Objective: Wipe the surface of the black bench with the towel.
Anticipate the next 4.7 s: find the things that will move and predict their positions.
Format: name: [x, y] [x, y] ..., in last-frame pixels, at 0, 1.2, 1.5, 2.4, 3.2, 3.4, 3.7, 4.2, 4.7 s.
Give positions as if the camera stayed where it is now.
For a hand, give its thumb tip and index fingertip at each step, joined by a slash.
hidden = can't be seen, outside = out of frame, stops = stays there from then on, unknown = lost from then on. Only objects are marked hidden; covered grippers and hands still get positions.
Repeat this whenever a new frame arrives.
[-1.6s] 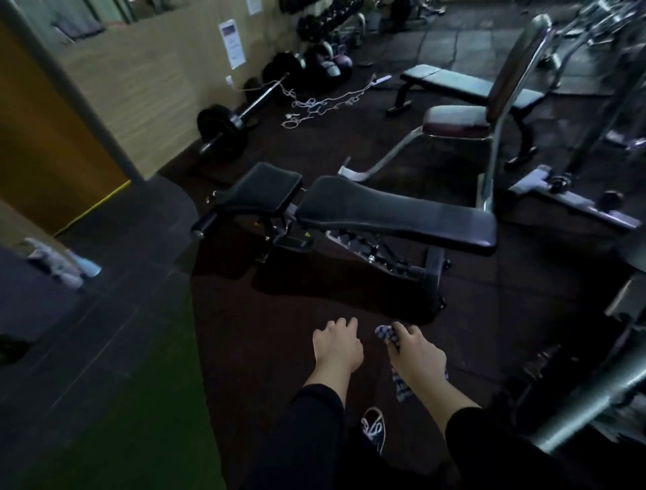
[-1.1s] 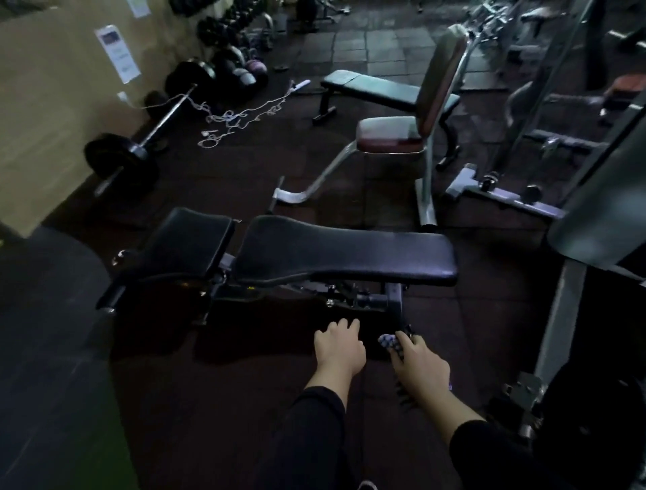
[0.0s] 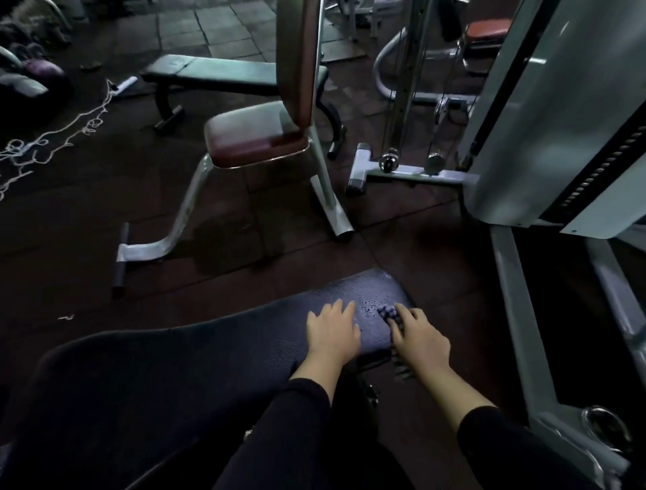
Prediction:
blue and white checkered towel: [396, 329] [392, 300] [387, 320] [380, 340] [395, 314] [373, 324] [389, 329] [364, 293] [378, 290]
left hand: [356, 321]/[351, 295] [362, 291]/[357, 270] [362, 290]/[358, 270] [344, 307]/[351, 289] [345, 307]/[351, 289] [345, 307]/[349, 288] [345, 307]/[348, 286] [344, 305]/[338, 282] [345, 305]/[337, 281]
right hand: [391, 318]/[395, 303] [388, 295]/[390, 281] [382, 313]/[381, 296] [370, 349]/[362, 322] [388, 312]/[385, 295] [357, 329]/[354, 304] [384, 338]/[378, 312] [347, 298]/[344, 279] [366, 292]/[365, 274]

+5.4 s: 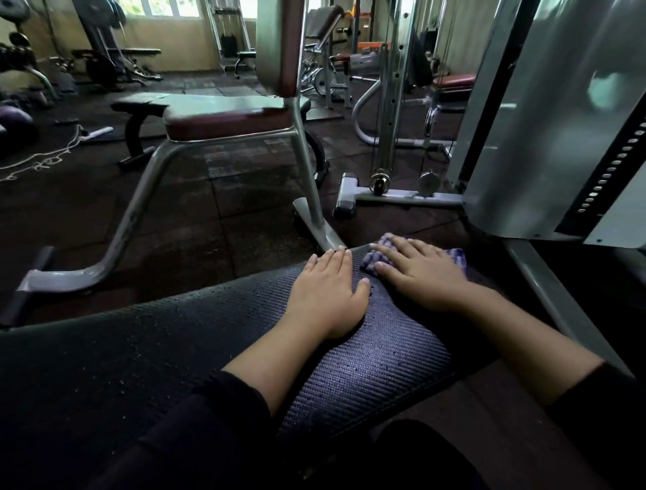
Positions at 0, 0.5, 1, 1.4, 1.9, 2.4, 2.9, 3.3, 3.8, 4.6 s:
blue and white checkered towel: [404, 261] [429, 257] [406, 290] [347, 313] [356, 302] [364, 312] [383, 335] [308, 329] [315, 263] [321, 282]
left hand: [365, 275]/[347, 242] [366, 275]/[348, 244] [319, 338]/[320, 292] [280, 334]/[276, 291] [276, 334]/[275, 291] [274, 331]/[275, 288] [275, 331]/[269, 288] [256, 325]/[242, 285] [256, 325]/[233, 285] [256, 321]/[228, 280]
right hand: [377, 262]/[373, 240] [409, 251]/[412, 234] [370, 302]/[371, 261] [316, 338]/[319, 280] [338, 320]/[329, 266] [350, 332]/[336, 273] [375, 349]/[352, 299] [297, 356]/[275, 286] [293, 264]/[294, 245] [292, 292]/[295, 256]

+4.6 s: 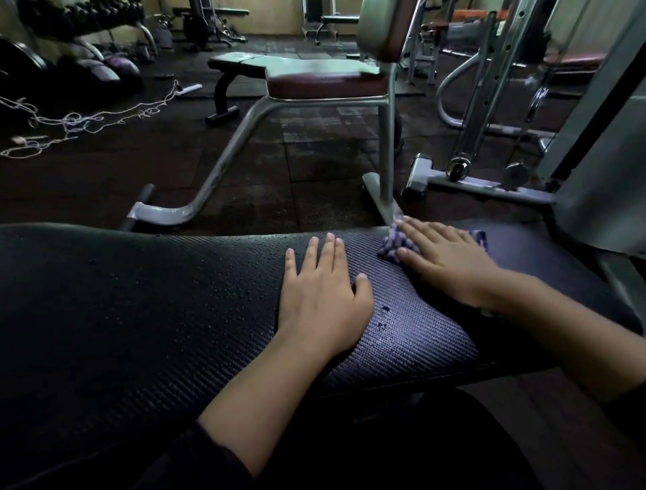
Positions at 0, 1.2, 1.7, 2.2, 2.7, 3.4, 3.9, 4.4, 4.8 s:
blue and white checkered towel: [419, 245] [417, 271] [321, 322] [346, 296] [358, 308] [326, 315] [275, 238] [262, 255] [327, 244]
left hand: [361, 267]/[336, 228] [295, 326]/[305, 271] [259, 306]/[263, 256] [258, 299]/[265, 262] [257, 296]/[265, 261] [235, 302]/[221, 256] [217, 295]/[202, 251] stops
right hand: [392, 249]/[393, 218] [378, 281]/[362, 251] [280, 351]/[269, 315] [313, 323]/[291, 280] [333, 333]/[301, 294] [312, 348]/[273, 307] [247, 242]/[244, 224] [230, 271]/[222, 240] [299, 263]/[293, 230]

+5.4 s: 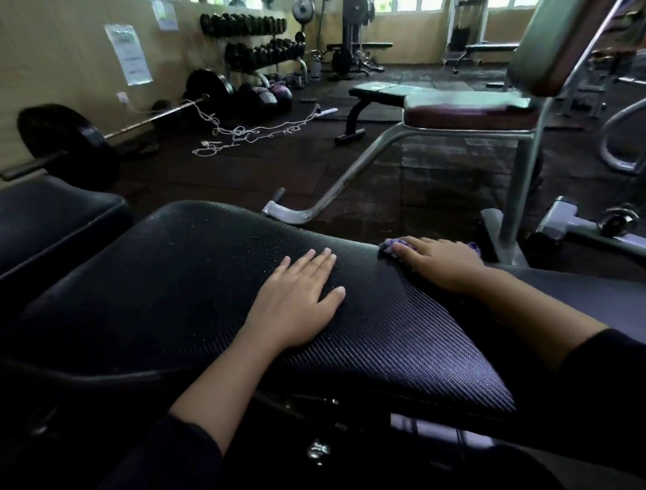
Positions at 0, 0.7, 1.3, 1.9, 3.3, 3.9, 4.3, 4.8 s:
blue and white checkered towel: [414, 251] [411, 252] [343, 285] [336, 292] [243, 326] [222, 327] [241, 272] [248, 231]
left hand: [341, 283]/[334, 246] [340, 284]/[333, 249] [264, 293]/[284, 262] [257, 289]/[281, 259] [238, 271]/[256, 246] [226, 264]/[239, 240] [218, 255]/[224, 229] [211, 248]/[213, 225]
right hand: [394, 245]/[394, 239] [394, 244]/[393, 242] [310, 279]/[318, 268] [298, 291]/[348, 251] [207, 341]/[236, 303] [202, 349]/[210, 305] [227, 291]/[224, 252] [235, 236]/[235, 215]

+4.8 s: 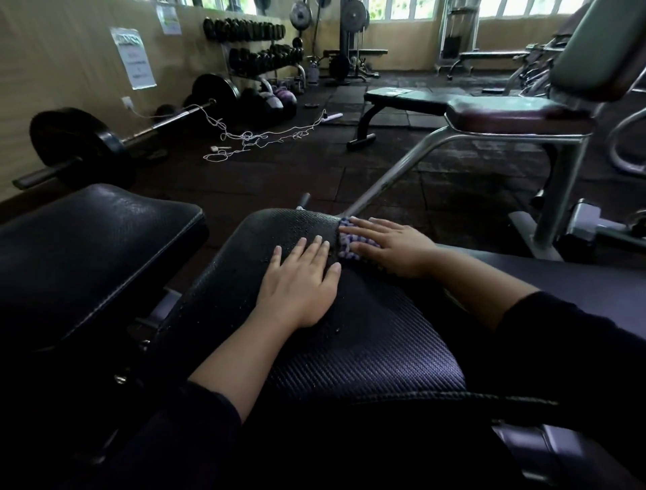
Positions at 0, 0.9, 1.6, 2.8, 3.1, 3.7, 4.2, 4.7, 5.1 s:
blue and white checkered towel: [361, 240] [405, 248] [400, 242] [339, 311] [314, 362] [304, 363] [257, 352] [286, 316] [285, 280]
left hand: [336, 260]/[325, 235] [329, 260]/[322, 232] [326, 260]/[313, 233] [259, 303]/[275, 274] [255, 302]/[271, 271] [227, 302]/[234, 274] [201, 300]/[219, 272] [190, 300]/[210, 274] [185, 301]/[205, 276]
right hand: [352, 246]/[341, 224] [387, 257]/[380, 231] [382, 240]/[383, 222] [326, 333]/[298, 294] [307, 387]/[279, 350] [311, 395]/[275, 361] [241, 393]/[209, 346] [258, 352]/[251, 301] [265, 291]/[255, 260]

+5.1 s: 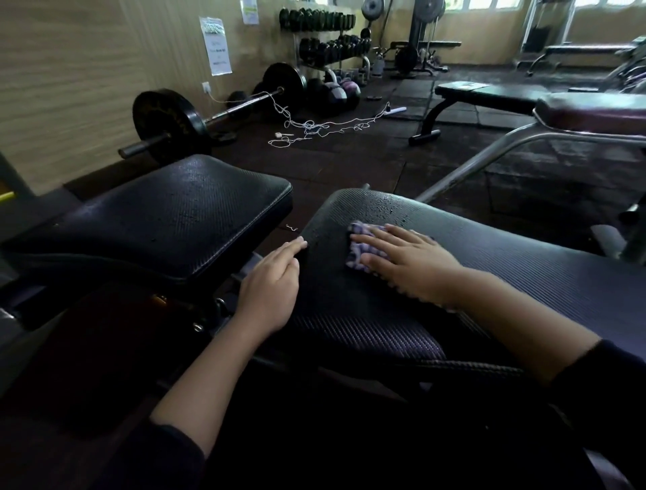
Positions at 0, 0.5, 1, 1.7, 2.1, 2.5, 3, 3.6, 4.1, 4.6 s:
blue and white checkered towel: [378, 251] [346, 257] [390, 252] [385, 200] [352, 200] [379, 207] [358, 191] [327, 202] [330, 199] [338, 198]
left hand: [290, 257]/[305, 238] [290, 257]/[304, 238] [331, 234]/[331, 215] [326, 231]/[323, 210] [326, 231]/[324, 209] [326, 230]/[324, 209] [330, 237]/[323, 215] [240, 231]/[241, 207] stops
right hand: [361, 258]/[350, 230] [331, 267]/[320, 237] [362, 266]/[353, 235] [373, 198]/[375, 185] [342, 203]/[339, 188] [358, 213]/[356, 195] [347, 186]/[348, 182] [296, 212]/[299, 203] [306, 205]/[307, 196] [329, 197]/[326, 185]

